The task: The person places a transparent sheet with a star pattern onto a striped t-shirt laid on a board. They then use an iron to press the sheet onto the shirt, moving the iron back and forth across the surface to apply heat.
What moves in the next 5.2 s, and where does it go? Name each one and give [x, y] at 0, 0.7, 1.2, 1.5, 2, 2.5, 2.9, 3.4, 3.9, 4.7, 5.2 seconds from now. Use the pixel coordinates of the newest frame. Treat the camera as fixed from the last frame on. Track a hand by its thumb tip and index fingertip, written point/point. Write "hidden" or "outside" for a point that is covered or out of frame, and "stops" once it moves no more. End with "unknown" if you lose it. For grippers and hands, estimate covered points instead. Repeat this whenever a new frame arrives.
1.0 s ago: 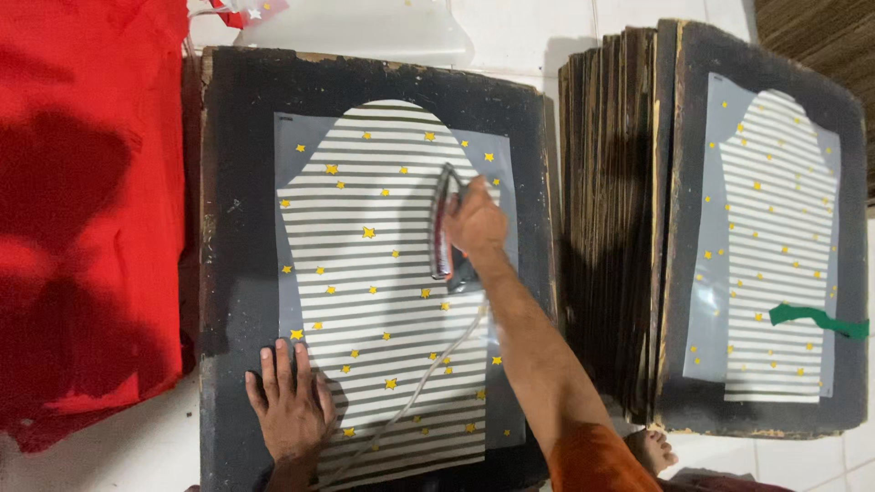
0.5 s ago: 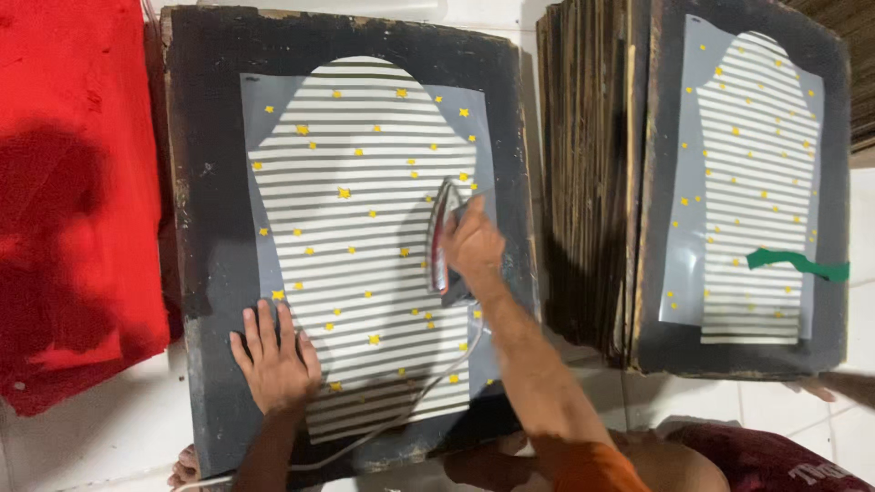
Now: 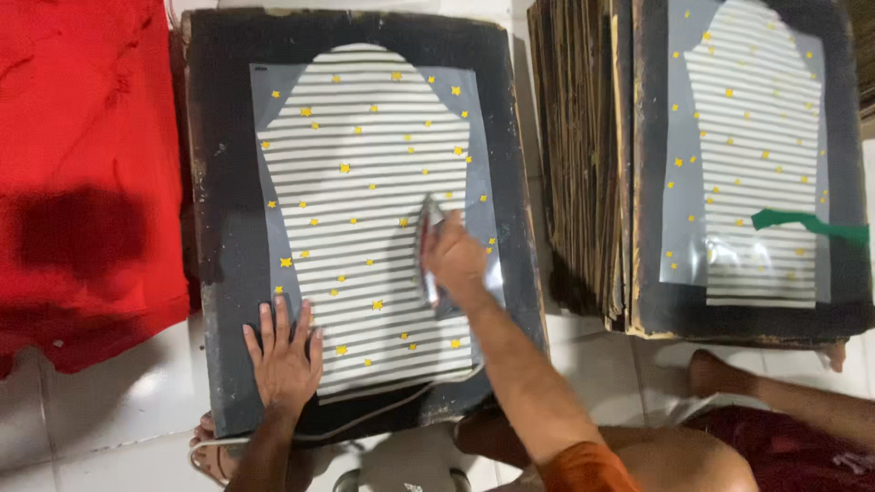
corded metal clothes iron: [436, 253] [412, 304] [412, 338] [338, 347] [429, 322] [383, 322] [338, 308] [310, 287] [425, 251] [333, 222] [450, 199]
left hand: [319, 338]/[308, 309] [314, 344]/[302, 314] [269, 363]/[252, 338] [270, 364]/[250, 338] [306, 364]/[302, 336] [309, 366]/[301, 340] [308, 365]/[289, 337] [306, 364]/[302, 334] [307, 355]/[309, 339] [335, 328]/[312, 300] [333, 325]/[309, 298]
right hand: [426, 242]/[449, 227] [404, 302]/[423, 280] [407, 335]/[420, 322] [331, 353]/[341, 339] [423, 323]/[446, 296] [375, 324]/[388, 304] [333, 320]/[341, 301] [305, 283]/[316, 269] [425, 237]/[441, 225] [326, 221]/[342, 196] [454, 180]/[471, 168]

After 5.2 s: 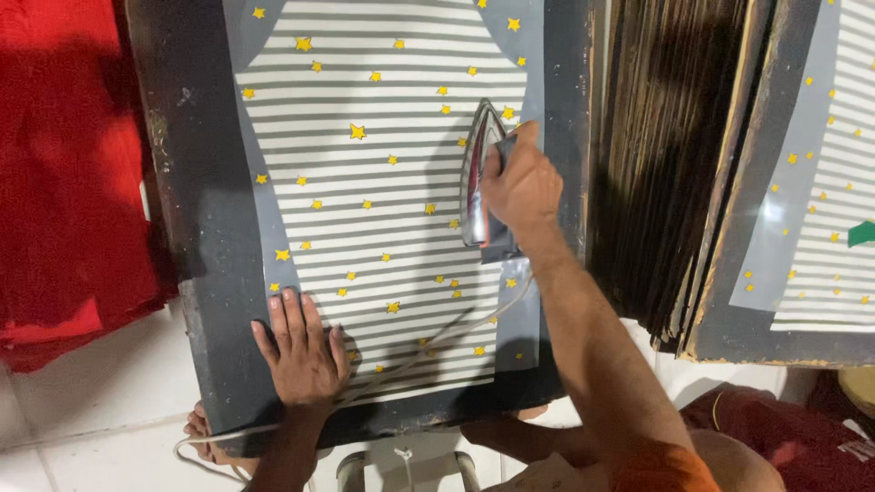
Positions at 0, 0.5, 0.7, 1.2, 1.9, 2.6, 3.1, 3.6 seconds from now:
corded metal clothes iron: [487, 180] [381, 153] [329, 134] [296, 86] [471, 81] [189, 429] outside outside
left hand: [336, 335]/[307, 300] [336, 336]/[305, 301] [333, 336]/[303, 302] [328, 338]/[302, 302] [330, 338]/[302, 303] [218, 462]/[261, 474] outside outside
right hand: [496, 156]/[519, 142] [376, 132]/[396, 123] [320, 105]/[342, 90] [296, 56]/[300, 28] [486, 37]/[513, 42] outside/[223, 448] [360, 418]/[322, 382] [545, 325]/[557, 326]

